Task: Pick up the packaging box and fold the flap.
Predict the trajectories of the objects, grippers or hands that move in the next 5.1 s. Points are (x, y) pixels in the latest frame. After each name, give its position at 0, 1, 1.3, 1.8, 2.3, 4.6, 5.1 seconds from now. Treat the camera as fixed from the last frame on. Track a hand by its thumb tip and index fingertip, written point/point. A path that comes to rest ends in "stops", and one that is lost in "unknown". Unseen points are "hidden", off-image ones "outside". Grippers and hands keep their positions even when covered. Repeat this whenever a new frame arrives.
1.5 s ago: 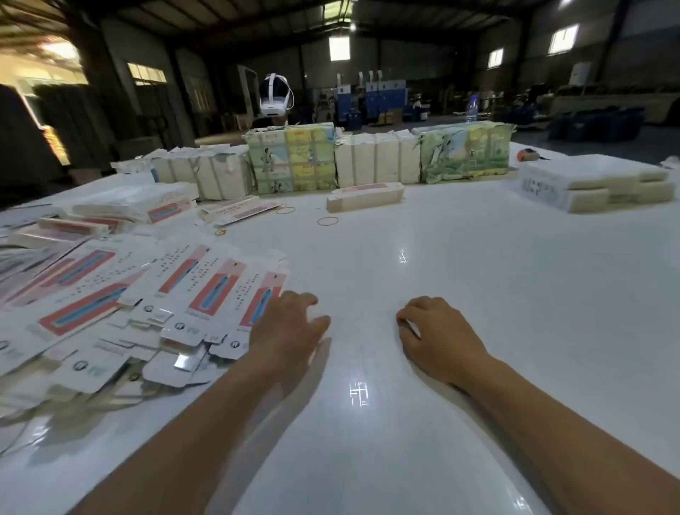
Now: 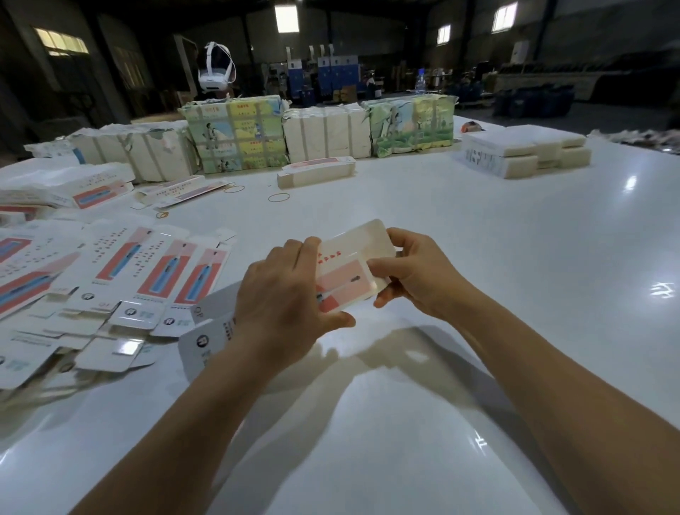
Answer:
white and pink toothbrush box: (303, 292) (295, 273) (302, 276) (308, 280) (317, 287) hidden hidden
left hand: (351, 318)/(315, 245) (329, 291)/(293, 256) (335, 299)/(305, 257) (335, 306)/(314, 251) (342, 304)/(316, 257) unknown
right hand: (366, 268)/(357, 245) (352, 260)/(344, 246) (344, 268)/(332, 259) (345, 267)/(330, 252) (336, 276)/(370, 235) unknown

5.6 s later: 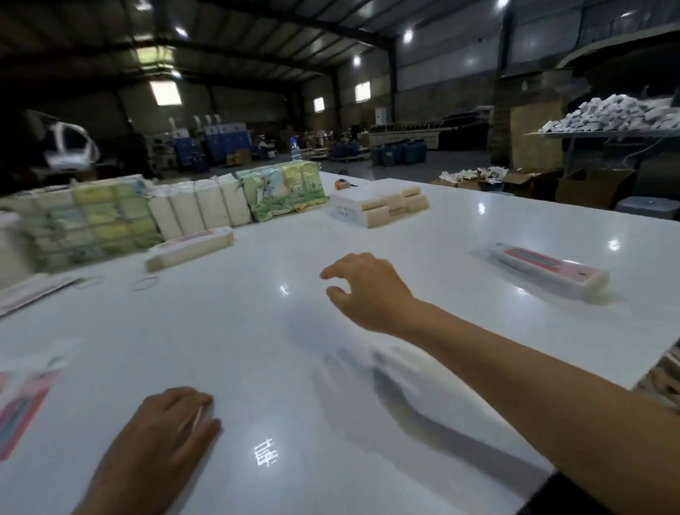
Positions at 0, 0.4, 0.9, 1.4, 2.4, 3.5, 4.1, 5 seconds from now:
white and pink toothbrush box: outside outside outside outside (91, 465) (58, 489) (78, 481) (63, 481)

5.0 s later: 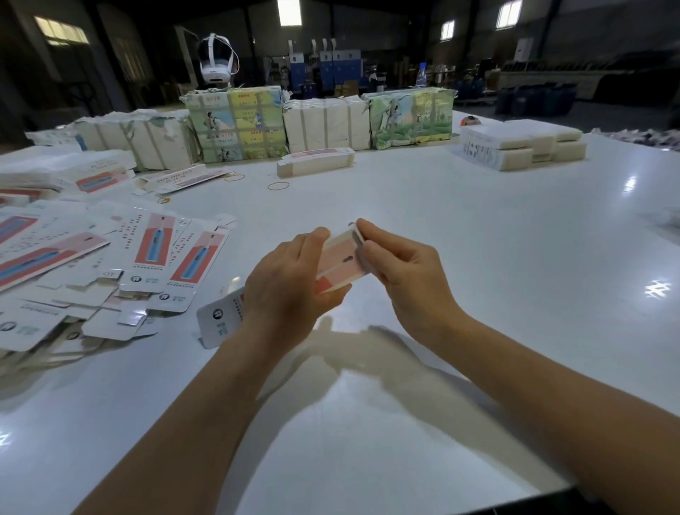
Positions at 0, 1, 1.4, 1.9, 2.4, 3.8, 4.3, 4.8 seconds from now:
white and pink toothbrush box: (322, 271) (323, 263) (330, 264) (314, 294) (321, 291) outside outside hidden
left hand: (342, 285)/(322, 235) (350, 273)/(318, 222) (350, 277)/(317, 232) (349, 286)/(327, 246) (355, 291)/(329, 250) unknown
right hand: (364, 243)/(353, 223) (364, 252)/(367, 205) (362, 257)/(363, 214) (372, 242)/(368, 218) (373, 242)/(370, 213) outside (605, 197)/(602, 173) (376, 282)/(368, 281)

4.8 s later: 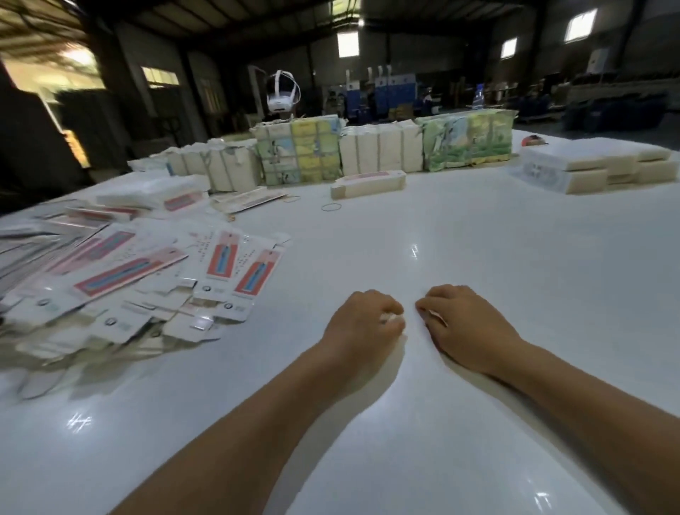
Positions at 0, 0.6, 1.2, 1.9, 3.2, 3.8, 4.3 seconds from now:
white and pink toothbrush box: (218, 261) (219, 259) (392, 310) (406, 299) (379, 295) (375, 285) (386, 294)
left hand: (396, 316)/(402, 309) (243, 273)/(189, 253) (391, 297)/(391, 298) (421, 328)/(406, 276) (407, 317)/(381, 267) (399, 317)/(372, 269) (392, 328)/(372, 273)
right hand: (423, 306)/(415, 305) (423, 307)/(411, 301) (455, 263)/(451, 264) (445, 278)/(433, 263) (411, 308)/(406, 296) (447, 268)/(447, 248) (435, 277)/(445, 236)

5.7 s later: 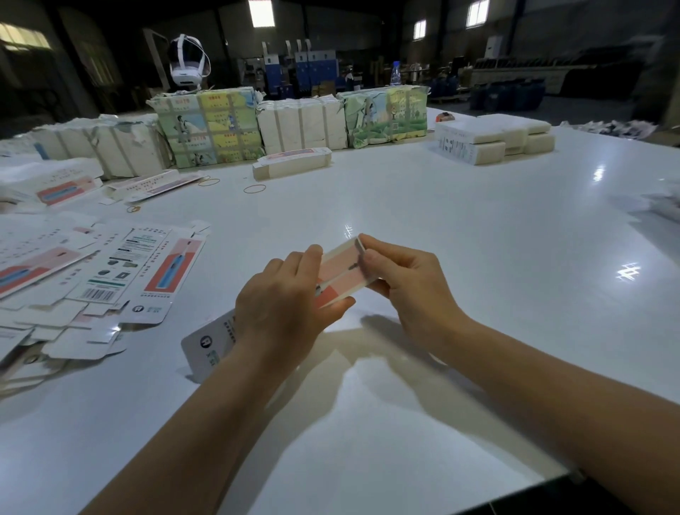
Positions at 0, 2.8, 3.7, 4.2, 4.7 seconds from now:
white and pink toothbrush box: (319, 287) (602, 211) stops
white and pink toothbrush box: (30, 270) (30, 270) (30, 270) outside (318, 270)
left hand: (345, 304)/(311, 253) (344, 313)/(341, 305) (104, 251)/(79, 231) (60, 283)/outside (343, 304)/(323, 233)
right hand: (364, 251)/(352, 240) (595, 194)/(596, 183) (335, 280)/(327, 283) (329, 282)/(324, 281) (377, 232)/(364, 237)

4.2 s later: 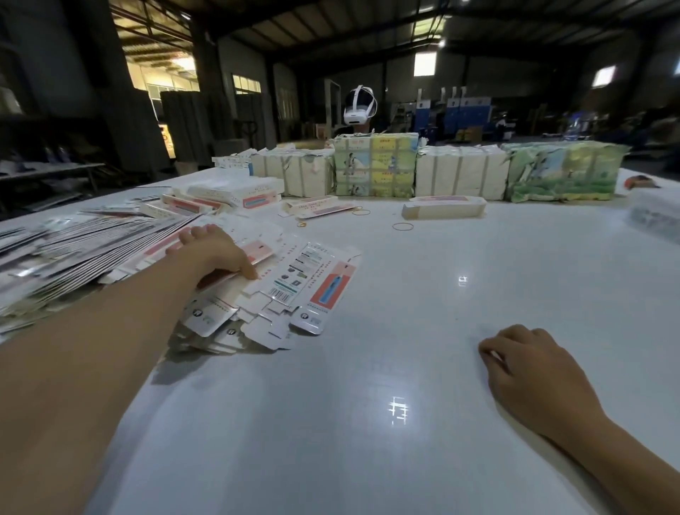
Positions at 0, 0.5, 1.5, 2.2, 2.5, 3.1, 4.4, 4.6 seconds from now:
white and pink toothbrush box: (218, 268) (495, 339) (471, 338) (471, 340) (470, 344) (478, 347) (478, 349) (483, 357)
left hand: (257, 276)/(210, 231) (505, 381)/(496, 297) (489, 365)/(461, 314) (492, 367)/(468, 309) (490, 372)/(468, 312) (506, 368)/(475, 310) (485, 385)/(466, 316) (487, 393)/(466, 326)
right hand: (489, 349)/(478, 345) (566, 313)/(549, 315) (503, 341)/(509, 335) (533, 323)/(545, 281) (530, 334)/(509, 319) (534, 325)/(570, 284) (538, 335)/(534, 312) (544, 338)/(534, 322)

